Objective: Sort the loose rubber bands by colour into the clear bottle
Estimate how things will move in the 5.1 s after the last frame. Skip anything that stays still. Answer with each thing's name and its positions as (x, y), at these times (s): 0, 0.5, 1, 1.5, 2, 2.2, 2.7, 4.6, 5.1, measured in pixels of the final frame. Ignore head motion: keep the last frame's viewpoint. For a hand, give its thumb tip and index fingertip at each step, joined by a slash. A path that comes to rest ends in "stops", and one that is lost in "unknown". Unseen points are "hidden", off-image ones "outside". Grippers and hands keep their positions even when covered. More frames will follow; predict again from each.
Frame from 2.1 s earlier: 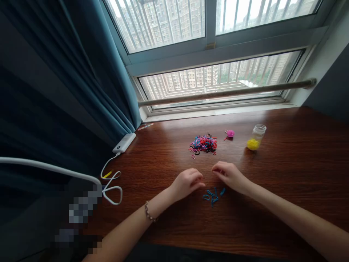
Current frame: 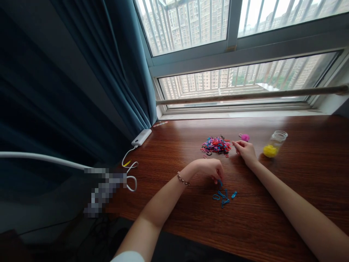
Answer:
blue rubber band: (232, 143) (225, 177) (230, 187) stops
left hand: (219, 181)/(222, 185) (206, 143)/(206, 145) (205, 146)/(207, 146) (202, 147)/(207, 144) (203, 146)/(205, 145) stops
right hand: (233, 143)/(233, 146) (229, 173)/(227, 176) (231, 144)/(230, 147) (230, 147)/(226, 147) (231, 147)/(227, 146) (231, 147)/(227, 146) (230, 149)/(223, 146) (225, 156)/(228, 162) (225, 157)/(228, 163)

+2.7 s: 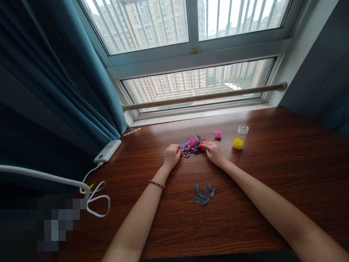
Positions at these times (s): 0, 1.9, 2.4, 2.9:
right hand: (206, 149)/(200, 147) (201, 157)/(205, 162) stops

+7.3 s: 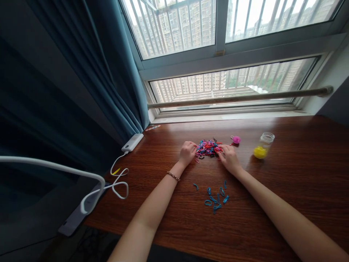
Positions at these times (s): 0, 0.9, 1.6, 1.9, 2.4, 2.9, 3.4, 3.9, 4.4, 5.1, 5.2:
blue rubber band: hidden hidden hidden hidden hidden (213, 161) (218, 180) stops
blue rubber band: hidden hidden hidden hidden hidden hidden hidden hidden (224, 146) (213, 163) (217, 175)
left hand: (197, 147)/(197, 148) (197, 150)/(197, 151) (195, 148)/(196, 147) (193, 147)/(195, 147) (194, 146)/(194, 147) (214, 163)/(215, 164) (220, 175)/(219, 177) (200, 150)/(200, 152) (200, 152)/(201, 154) (198, 149)/(200, 148) (198, 150)/(201, 149)
right hand: (218, 152)/(218, 148) (218, 153)/(217, 149) (219, 151)/(218, 148) (221, 149)/(217, 146) (219, 149)/(214, 145) (220, 149)/(214, 146) (222, 148)/(215, 145) (224, 147)/(217, 145) (225, 147)/(223, 147) (214, 159)/(211, 161) (214, 157)/(212, 161)

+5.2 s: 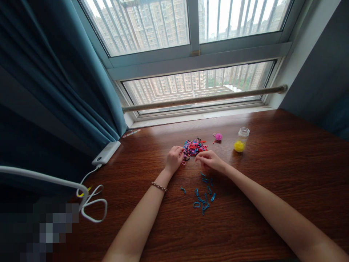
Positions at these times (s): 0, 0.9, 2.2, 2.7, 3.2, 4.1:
blue rubber band: (203, 175) (208, 181) hidden hidden hidden hidden
blue rubber band: hidden hidden hidden (193, 154) (198, 159) (205, 180)
blue rubber band: hidden hidden hidden hidden (206, 147) (214, 146)
left hand: (183, 152)/(185, 150) (194, 157)/(194, 158) (191, 155)/(192, 155) (192, 155)/(192, 155) (196, 160)/(197, 160) (202, 166)/(203, 167)
right hand: (199, 158)/(197, 162) (205, 153)/(197, 148) (199, 156)/(195, 155) (198, 158)/(193, 156) (206, 147)/(208, 148) (213, 143)/(210, 144)

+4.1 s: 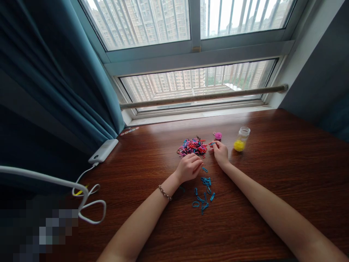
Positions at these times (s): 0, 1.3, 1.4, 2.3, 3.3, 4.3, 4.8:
left hand: (202, 165)/(203, 166) (186, 151)/(186, 148) (185, 150)/(186, 147) (183, 148)/(183, 147) (178, 146)/(181, 146) (203, 166)/(199, 171) (194, 154)/(196, 153)
right hand: (213, 143)/(210, 143) (206, 148)/(203, 148) (207, 148)/(204, 147) (209, 147)/(205, 146) (211, 144)/(210, 145) (209, 147)/(204, 145) (208, 148)/(203, 146)

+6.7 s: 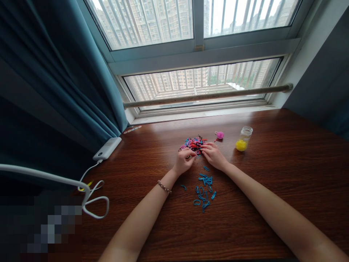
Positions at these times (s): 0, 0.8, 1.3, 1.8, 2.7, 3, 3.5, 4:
left hand: (196, 156)/(198, 157) (194, 155)/(194, 153) (192, 154)/(193, 154) (192, 151)/(193, 150) (202, 161)/(203, 155) (203, 164)/(205, 153) (204, 164)/(204, 154) (201, 161)/(203, 154)
right hand: (203, 152)/(199, 151) (209, 145)/(205, 148) (210, 145)/(206, 155) (206, 152)/(205, 152) (204, 156)/(203, 161) (210, 145)/(206, 151) (212, 143)/(209, 150) (205, 150)/(201, 150)

